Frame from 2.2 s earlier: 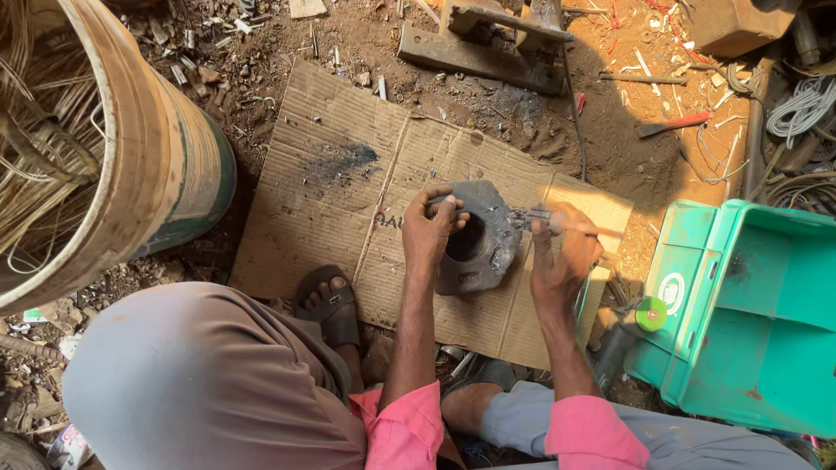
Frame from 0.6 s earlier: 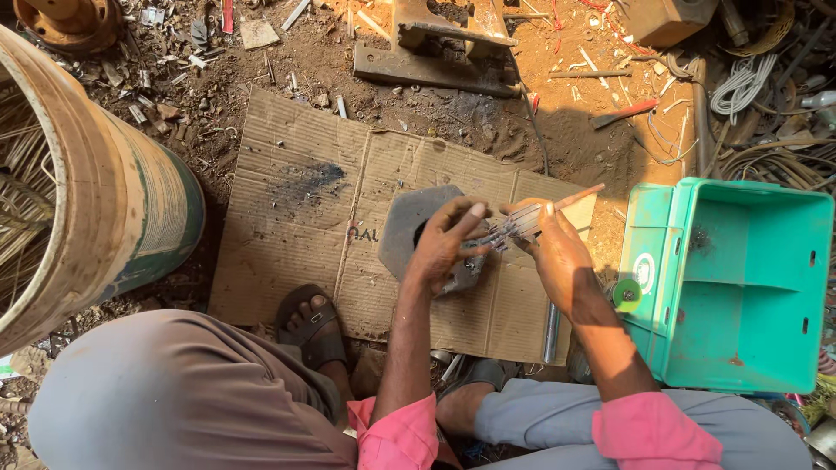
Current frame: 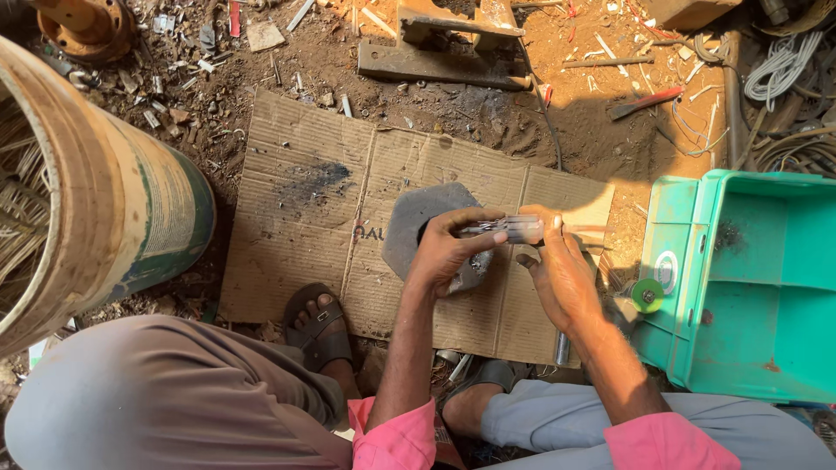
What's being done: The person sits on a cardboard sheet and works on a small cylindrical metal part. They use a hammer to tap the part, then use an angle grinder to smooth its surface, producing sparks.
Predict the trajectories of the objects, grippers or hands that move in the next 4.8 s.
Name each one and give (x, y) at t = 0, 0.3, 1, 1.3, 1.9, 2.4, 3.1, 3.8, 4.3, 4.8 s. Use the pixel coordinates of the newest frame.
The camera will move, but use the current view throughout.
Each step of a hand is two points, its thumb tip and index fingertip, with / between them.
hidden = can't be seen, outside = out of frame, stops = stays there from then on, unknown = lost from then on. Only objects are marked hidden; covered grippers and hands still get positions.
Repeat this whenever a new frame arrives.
small metal motor rotor with shaft: (520, 230) (488, 248) (456, 299) (475, 256) (455, 246) (460, 236) (463, 232) (452, 240) stops
hammer with shiny steel handle: (563, 339) (563, 339) (563, 339) (563, 339) (563, 339) (563, 339) (563, 339) (563, 339) (563, 339) (580, 286)
angle grinder with green disc: (624, 317) (624, 317) (624, 317) (624, 317) (624, 317) (624, 317) (626, 336) (683, 310) (704, 351) (720, 383)
left hand: (501, 241)/(499, 219) (468, 255)/(469, 234) (447, 269)/(446, 268) (430, 234)/(424, 228) (459, 243)/(450, 220) (478, 243)/(472, 217) (483, 246)/(473, 208) (576, 349)/(571, 314) (541, 360)/(558, 340) (598, 269)/(596, 274)
right hand: (558, 221)/(529, 213) (556, 243)/(516, 235) (478, 324)/(477, 339) (484, 283)/(473, 294) (428, 292)/(413, 290) (805, 263)/(779, 243) (612, 321)/(617, 314) (648, 309)/(652, 280) (670, 347)/(681, 305) (683, 374)/(709, 348)

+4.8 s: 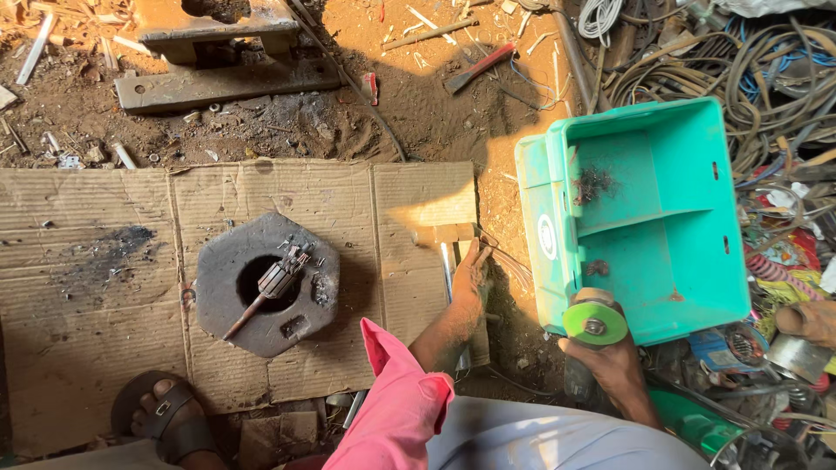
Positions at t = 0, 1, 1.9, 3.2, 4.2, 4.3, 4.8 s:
small metal motor rotor with shaft: (276, 279) (276, 279) (276, 279) (276, 279) (260, 278) (261, 277) (255, 281)
hammer with shiny steel handle: (451, 272) (391, 285) stops
angle grinder with green disc: (588, 346) outside (487, 274) (433, 229) (413, 246) (405, 251) (372, 258)
left hand: (476, 240)/(482, 241) (487, 278)/(497, 270) (481, 356)/(469, 304) (461, 339)/(420, 295) (270, 299)/(239, 275) stops
right hand: (562, 339)/(579, 303) (821, 153)/outside (463, 293)/(470, 244) (395, 229)/(407, 211) (378, 261)/(387, 227) (372, 270)/(380, 229) (343, 286)/(348, 241)

